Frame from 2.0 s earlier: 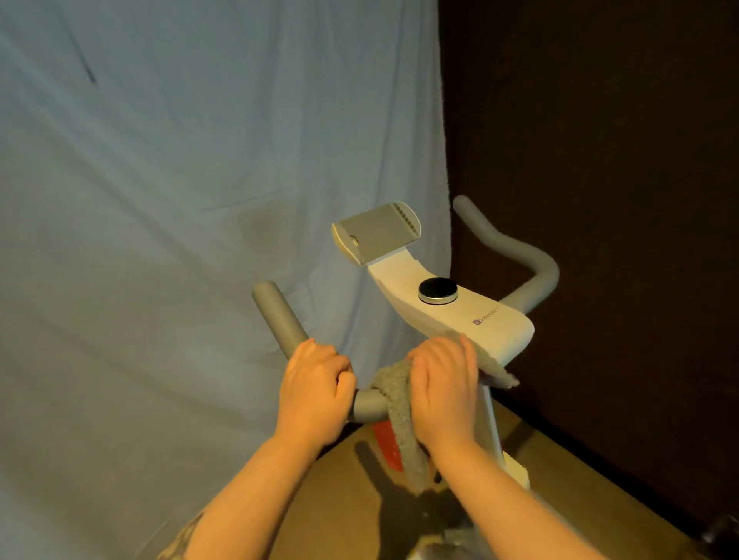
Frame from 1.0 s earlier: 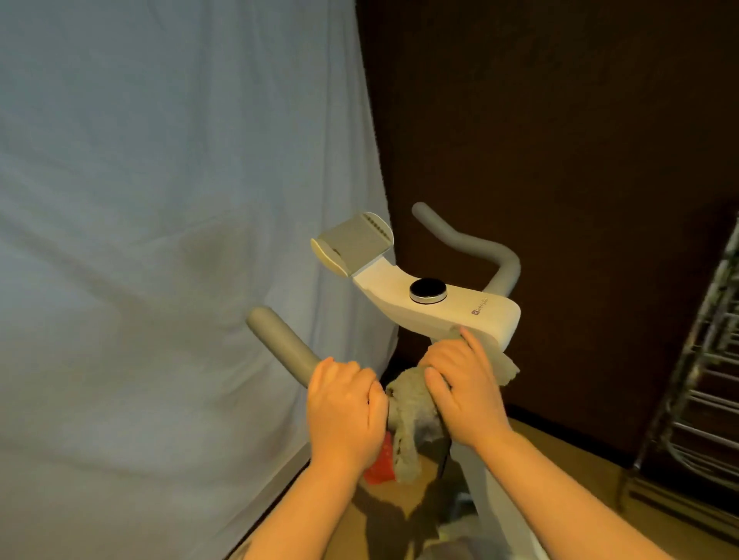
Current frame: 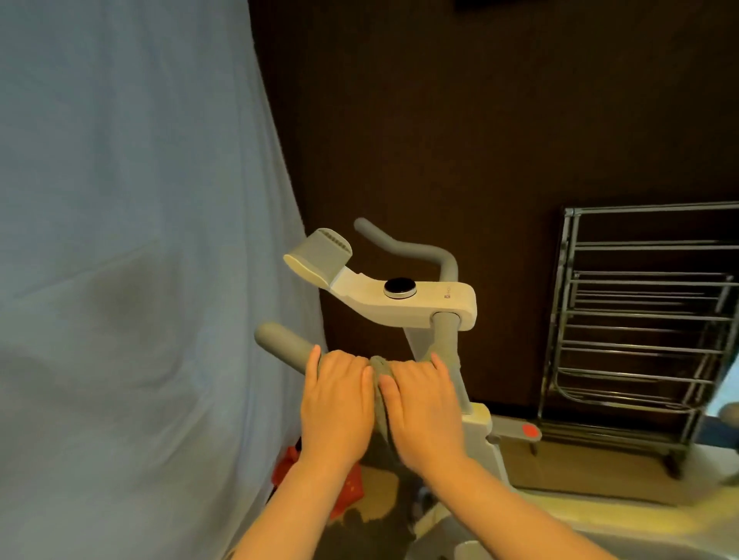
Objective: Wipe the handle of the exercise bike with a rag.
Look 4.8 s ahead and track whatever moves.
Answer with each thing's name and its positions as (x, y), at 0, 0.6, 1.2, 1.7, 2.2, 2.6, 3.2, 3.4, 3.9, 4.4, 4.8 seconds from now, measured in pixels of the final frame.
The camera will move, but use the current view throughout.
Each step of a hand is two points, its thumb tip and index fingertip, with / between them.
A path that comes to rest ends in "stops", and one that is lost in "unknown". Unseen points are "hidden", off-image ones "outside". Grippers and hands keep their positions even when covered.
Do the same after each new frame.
gray cleaning rag: (380, 387) (414, 399) (431, 370) (430, 397) (439, 381) (450, 373) (454, 399) (445, 351) (435, 409) (398, 412) (372, 416)
left hand: (369, 377)/(368, 379) (385, 355)/(390, 383) (381, 362)/(391, 383) (379, 361)/(385, 384) (380, 361)/(388, 383) (380, 362)/(388, 382) (381, 363)/(389, 385) (381, 362)/(391, 383) (379, 361)/(388, 385) (379, 362)/(377, 376) (333, 358)/(333, 362)
right hand: (388, 368)/(381, 379) (421, 348)/(417, 372) (432, 325)/(433, 343) (434, 353)/(419, 370) (446, 343)/(425, 350) (467, 358)/(452, 362) (433, 338)/(418, 355) (440, 335)/(426, 334) (430, 343)/(418, 370) (416, 354)/(410, 375) (392, 356)/(396, 383)

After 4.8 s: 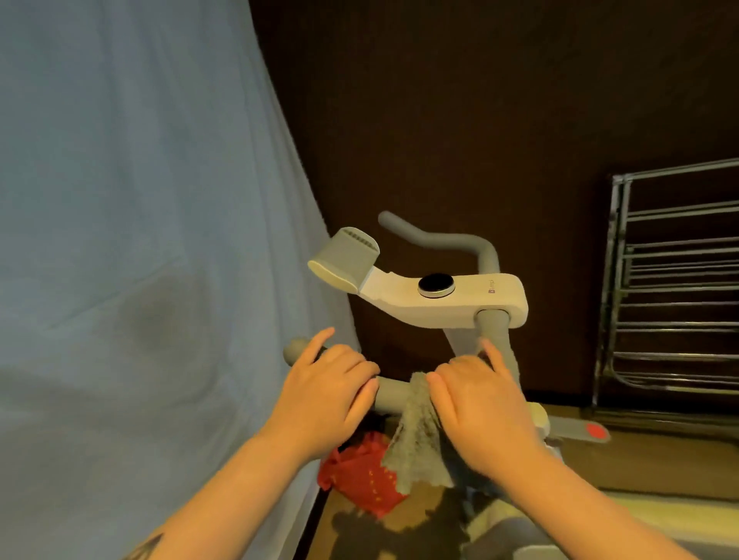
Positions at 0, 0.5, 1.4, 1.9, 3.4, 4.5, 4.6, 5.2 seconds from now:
gray cleaning rag: (421, 439) (468, 414) (335, 386) (421, 421) (493, 373) (498, 375) (498, 419) (502, 368)
left hand: (372, 376)/(372, 378) (341, 368)/(354, 357) (292, 352)/(303, 325) (407, 381)/(415, 393) (443, 354)/(445, 374) (440, 355)/(447, 381) stops
right hand: (438, 369)/(445, 398) (386, 364)/(387, 389) (344, 372)/(351, 368) (425, 373)/(435, 399) (479, 334)/(480, 354) (477, 331)/(474, 350) (473, 371)/(473, 384) (487, 337)/(475, 354)

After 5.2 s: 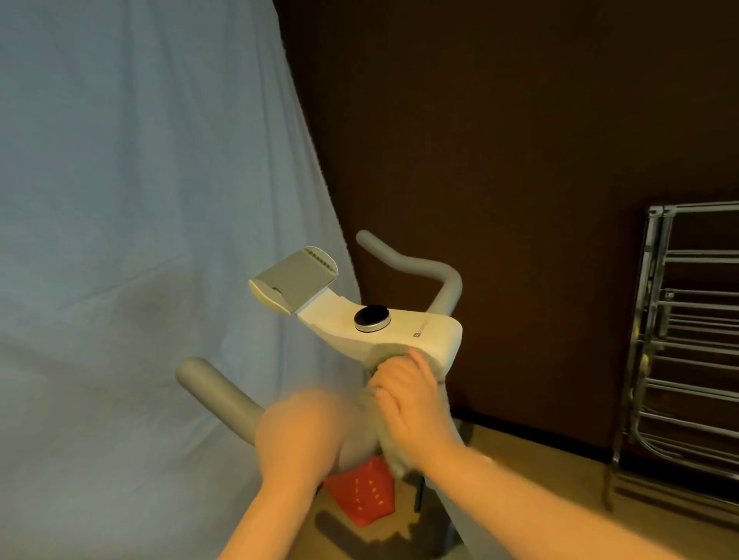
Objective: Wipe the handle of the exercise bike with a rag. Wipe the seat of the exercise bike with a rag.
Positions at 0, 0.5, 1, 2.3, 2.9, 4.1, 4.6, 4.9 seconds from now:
gray cleaning rag: (387, 421) (409, 383) (401, 412) (350, 434) (263, 430) outside outside outside
left hand: (325, 398)/(311, 428) (323, 399)/(312, 433) (319, 402)/(308, 431) (291, 427)/(314, 428) (242, 440)/(253, 393) (228, 541)/outside outside outside
right hand: (375, 386)/(368, 400) (349, 421)/(338, 432) (398, 384)/(378, 376) (362, 405)/(348, 409) (266, 405)/(269, 391) (335, 522)/(335, 503) outside outside

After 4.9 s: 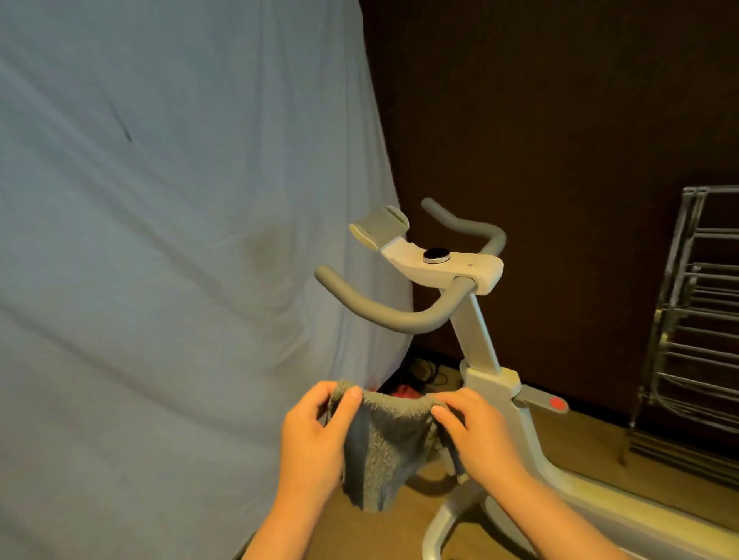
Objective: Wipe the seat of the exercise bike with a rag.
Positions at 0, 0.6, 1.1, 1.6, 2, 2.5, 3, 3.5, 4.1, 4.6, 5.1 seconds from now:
gray cleaning rag: (387, 439) outside outside outside outside outside outside outside outside outside outside
left hand: (358, 388)/(361, 404) (327, 517)/(332, 532) (349, 510)/(356, 533) outside/(502, 539) outside/(591, 534) outside outside outside outside outside outside
right hand: (432, 404)/(422, 394) outside/(457, 540) (503, 535)/(480, 509) (606, 517)/(615, 540) outside/(554, 537) outside/(528, 536) outside outside outside outside outside

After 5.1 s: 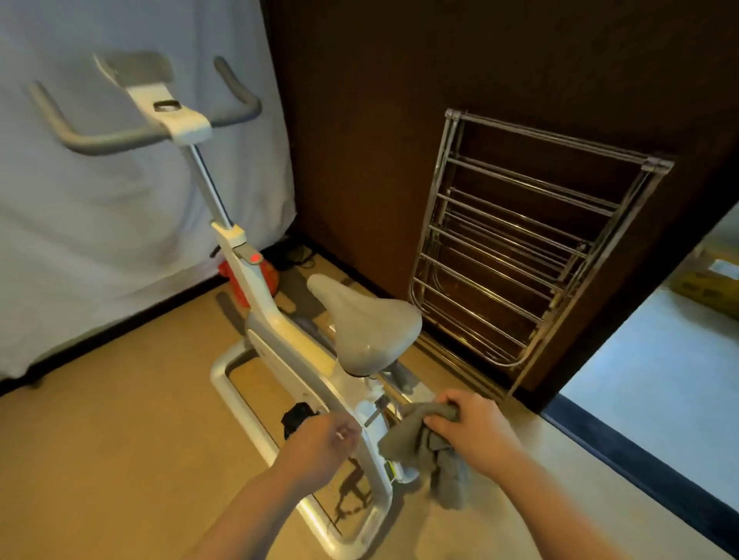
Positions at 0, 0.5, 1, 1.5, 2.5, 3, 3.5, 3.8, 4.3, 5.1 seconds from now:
gray cleaning rag: (425, 446) (452, 370) (420, 332) (420, 316) (393, 304) (406, 314) (397, 320) (400, 321) (404, 324) (415, 319)
left hand: (360, 427)/(367, 430) (402, 394)/(408, 400) (392, 366)/(400, 370) (429, 349)/(418, 316) (404, 376)/(406, 351) (382, 364)/(376, 341) (387, 354)/(368, 341) (383, 360)/(366, 343) (378, 366)/(362, 346) (352, 360)/(355, 339)
right hand: (426, 416)/(429, 414) (452, 342)/(463, 339) (412, 326)/(417, 326) (408, 308)/(404, 297) (392, 290)/(384, 298) (387, 315)/(387, 294) (389, 323)/(384, 311) (390, 325)/(394, 306) (375, 342)/(376, 324) (401, 321)/(409, 303)

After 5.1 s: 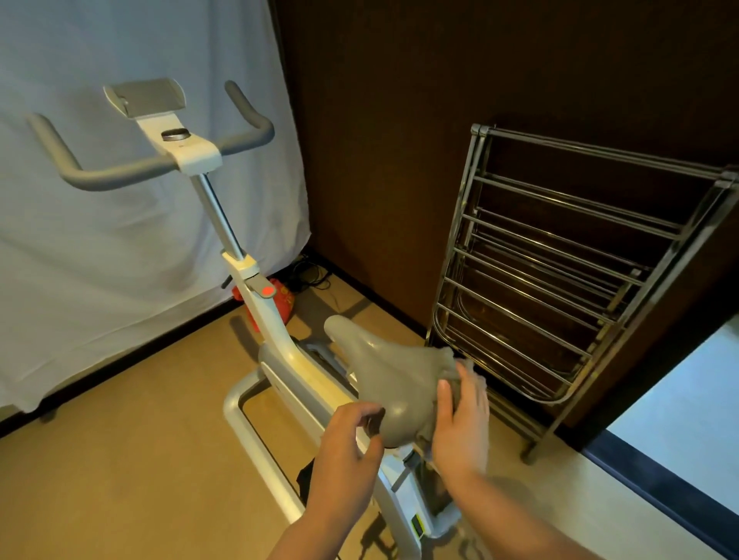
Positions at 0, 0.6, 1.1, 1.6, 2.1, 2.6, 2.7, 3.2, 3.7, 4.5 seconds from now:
gray cleaning rag: (456, 379) (449, 401) (434, 349) (423, 353) (425, 347) (393, 353) (390, 344) (437, 374) (426, 373) (373, 330)
left hand: (381, 432)/(385, 407) (425, 387)/(425, 363) (421, 371)/(418, 363) (423, 357)/(420, 359) (420, 356)/(422, 358) (409, 367)/(406, 364) (405, 367)/(403, 364) (402, 360)/(403, 366) (399, 365)/(403, 367) (385, 373)/(394, 369)
right hand: (439, 383)/(446, 357) (432, 348)/(421, 338) (431, 359)/(416, 342) (422, 340)/(413, 349) (425, 353)/(412, 346) (394, 337)/(378, 337) (395, 343)/(381, 339) (417, 347)/(404, 355) (403, 347)/(388, 354) (372, 337)/(353, 335)

